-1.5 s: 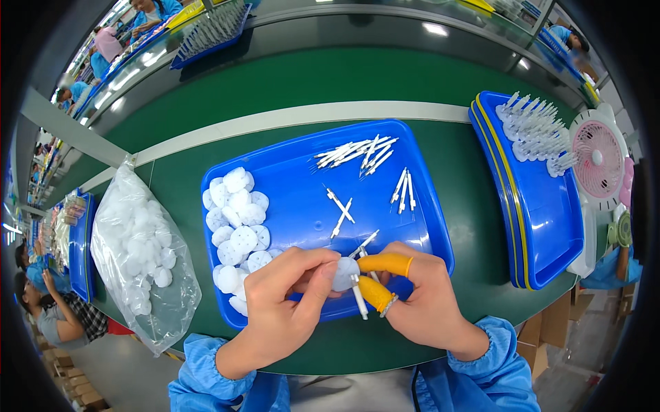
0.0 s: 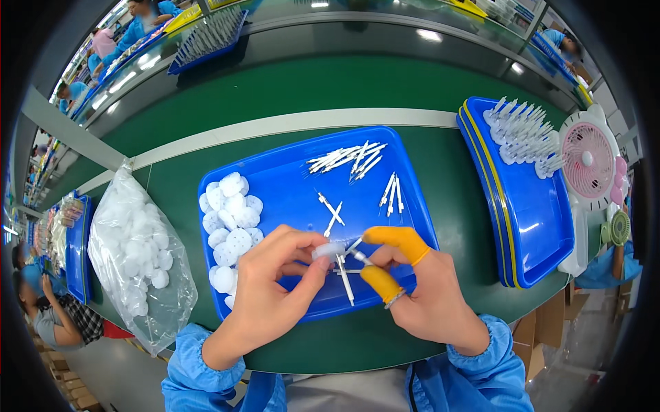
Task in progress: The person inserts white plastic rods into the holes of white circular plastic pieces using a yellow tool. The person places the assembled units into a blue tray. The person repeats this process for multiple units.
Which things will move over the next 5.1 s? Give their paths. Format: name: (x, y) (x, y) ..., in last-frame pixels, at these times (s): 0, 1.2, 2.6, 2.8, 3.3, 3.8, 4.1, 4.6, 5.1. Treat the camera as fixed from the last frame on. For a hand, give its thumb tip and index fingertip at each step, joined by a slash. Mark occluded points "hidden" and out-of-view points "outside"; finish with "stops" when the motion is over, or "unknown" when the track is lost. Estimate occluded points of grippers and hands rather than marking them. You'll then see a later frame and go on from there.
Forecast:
white round plastic disc: (328, 250) (328, 265) (317, 256) (318, 257) (318, 256) (322, 265) (320, 254) (308, 253) (314, 255)
thin white rod: (346, 283) hidden (333, 284) (333, 283) (342, 277) (332, 282) (327, 285) (318, 290) (330, 288)
thin white rod: (355, 244) (355, 244) (355, 244) (355, 244) (355, 244) (355, 244) (355, 244) (336, 261) (333, 261)
left hand: (321, 262)/(323, 245) (323, 279)/(323, 265) (315, 265)/(313, 251) (317, 267)/(316, 253) (319, 269)/(314, 257) (315, 275)/(315, 266) (311, 267)/(310, 254) (308, 261)/(305, 243) (312, 266)/(310, 254)
right hand: (377, 277)/(360, 246) (356, 297)/(345, 276) (375, 297)/(352, 267) (375, 295)/(353, 265) (372, 290)/(353, 261) (356, 299)/(344, 276) (356, 283)/(341, 266) (366, 282)/(348, 259) (370, 280)/(341, 256)

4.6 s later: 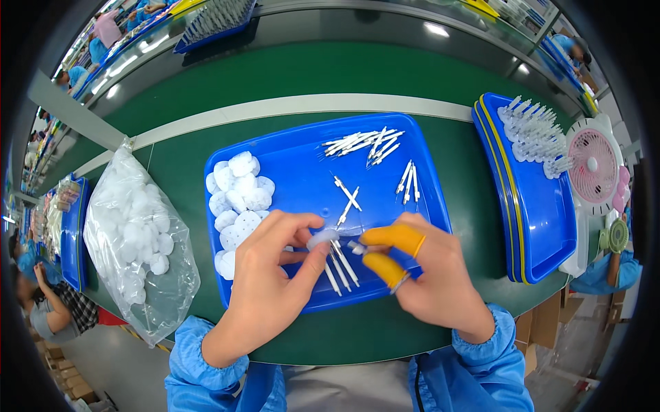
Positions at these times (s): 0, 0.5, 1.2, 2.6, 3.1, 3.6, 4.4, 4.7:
white round plastic disc: (323, 239) (329, 242) (335, 245) (340, 247) (342, 247) (348, 254) stops
thin white rod: (332, 278) (345, 276) hidden hidden hidden hidden hidden hidden
left hand: (323, 248)/(320, 229) (327, 253)/(325, 240) (334, 257)/(326, 249) (336, 270)/(333, 220) (347, 271)/(335, 220) (342, 276)/(343, 226) stops
right hand: (382, 270)/(365, 246) (384, 269)/(357, 243) (372, 284)/(359, 263) (388, 288)/(360, 249) (391, 292)/(361, 258) (394, 280)/(366, 244) (398, 282)/(371, 248) (398, 284)/(370, 250)

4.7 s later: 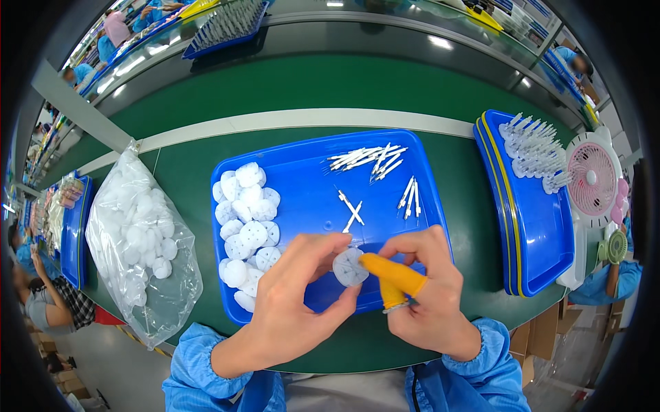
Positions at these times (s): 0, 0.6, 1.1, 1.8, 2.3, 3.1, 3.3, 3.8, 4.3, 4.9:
white round plastic disc: (351, 267) (353, 272) (351, 267) (352, 266) (512, 208) hidden hidden hidden hidden hidden
small bunch of white rods: (410, 197) (410, 197) (410, 197) (410, 197) (410, 197) (410, 197) (404, 214) (342, 239) (373, 246) hidden
thin white rod: (352, 208) (352, 208) (352, 208) (352, 208) (352, 208) (352, 208) (352, 208) (342, 214) (375, 231) (383, 230)
thin white rod: (353, 217) (353, 217) (353, 217) (353, 217) (353, 217) (353, 217) (353, 217) (342, 228) (358, 232) (383, 239)
left hand: (345, 289)/(346, 238) (353, 294)/(353, 241) (352, 290)/(348, 235) (352, 292)/(347, 236) (343, 292)/(341, 249) (303, 241)/(303, 220) (290, 229)/(287, 208) (274, 224)/(273, 207) (275, 272)/(278, 255) (338, 260)/(338, 249)
right hand: (397, 296)/(372, 262) (393, 293)/(363, 262) (393, 304)/(368, 276) (388, 291)/(376, 269) (527, 208)/(528, 198) (432, 225)/(419, 203) (408, 222)/(409, 216) (365, 246)/(360, 239) (399, 262)/(393, 248) (382, 289)/(366, 260)

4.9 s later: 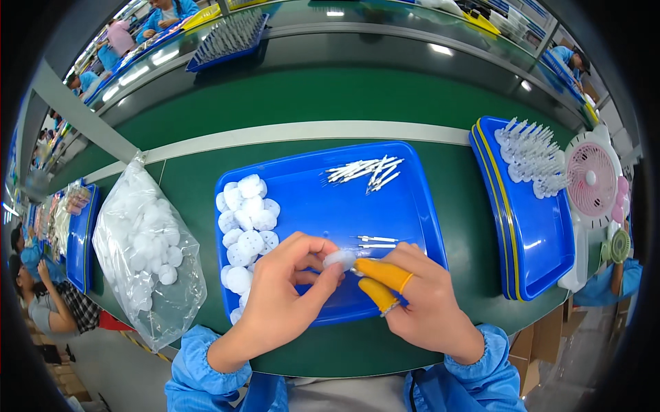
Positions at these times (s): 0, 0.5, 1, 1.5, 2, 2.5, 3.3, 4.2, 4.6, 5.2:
white round plastic disc: (339, 261) (335, 264) (335, 264) (338, 264) (339, 272) (324, 253) (333, 262) (317, 254) (330, 261) (333, 264)
thin white rod: (378, 239) (378, 239) (378, 239) (378, 239) (378, 239) (364, 234) (343, 268) hidden hidden hidden
left hand: (334, 267)/(334, 257) (335, 277)/(328, 266) (328, 272)/(325, 261) (336, 276)/(331, 266) (331, 284)/(333, 274) (320, 261)/(322, 250) (331, 274)/(327, 263) (315, 263)/(317, 252) (331, 269)/(328, 255) (333, 278)/(328, 265)
right hand: (377, 295)/(360, 267) (377, 300)/(361, 270) (371, 306)/(358, 281) (378, 295)/(366, 270) (365, 302)/(356, 280) (392, 243)/(382, 228) (367, 298)/(353, 275) (394, 258)/(377, 242) (379, 299)/(355, 274) (367, 300)/(359, 281)

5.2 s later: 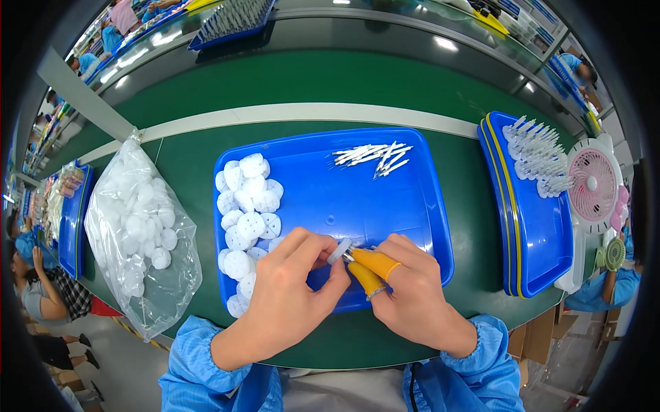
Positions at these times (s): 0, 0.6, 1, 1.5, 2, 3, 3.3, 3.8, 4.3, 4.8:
white round plastic disc: (339, 250) (325, 237) (335, 243) (340, 248) (342, 253) (349, 248) (353, 250) (357, 256) (356, 259) (352, 254)
left hand: (339, 265)/(335, 251) (325, 246)/(322, 231) (334, 253)/(328, 239) (337, 259)/(336, 246) (340, 265)/(338, 252) (346, 274)/(349, 228) (346, 276)/(349, 228) (350, 282)/(353, 231) (351, 283)/(354, 234) (349, 279)/(351, 229)
right hand: (373, 289)/(365, 269) (400, 272)/(387, 253) (394, 280)/(380, 252) (392, 282)/(374, 254) (377, 288)/(366, 267) (394, 286)/(367, 257) (393, 295)/(364, 264) (397, 290)/(372, 256) (398, 287)/(375, 256) (398, 287)/(378, 257)

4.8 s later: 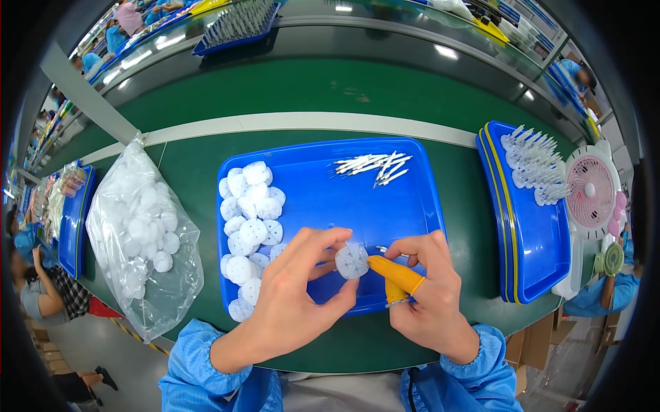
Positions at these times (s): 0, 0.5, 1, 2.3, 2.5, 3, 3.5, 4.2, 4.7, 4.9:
white round plastic disc: (352, 261) (359, 272) (357, 269) (363, 271) (369, 277) (370, 286) (520, 216) hidden hidden hidden
small bunch of white rods: (392, 171) (392, 171) (392, 171) (392, 171) (392, 171) (392, 171) (392, 171) (392, 171) (385, 182) (380, 216)
thin white rod: (385, 249) (385, 249) (385, 249) (385, 249) (385, 249) (385, 249) (385, 249) (392, 251) (383, 191) (377, 228)
left hand: (348, 285)/(350, 236) (356, 292)/(360, 244) (355, 291)/(357, 243) (361, 296)/(360, 236) (366, 306)/(368, 241) (355, 291)/(368, 243) (347, 288)/(350, 256) (285, 217)/(288, 203) (271, 220)/(275, 207) (284, 266)/(285, 246)
right hand: (396, 293)/(376, 264) (393, 295)/(365, 266) (396, 294)/(369, 265) (383, 291)/(378, 261) (375, 299)/(376, 269) (376, 302)/(377, 277) (537, 216)/(534, 208) (403, 266)/(405, 253) (409, 200)/(393, 187) (401, 236)/(393, 229)

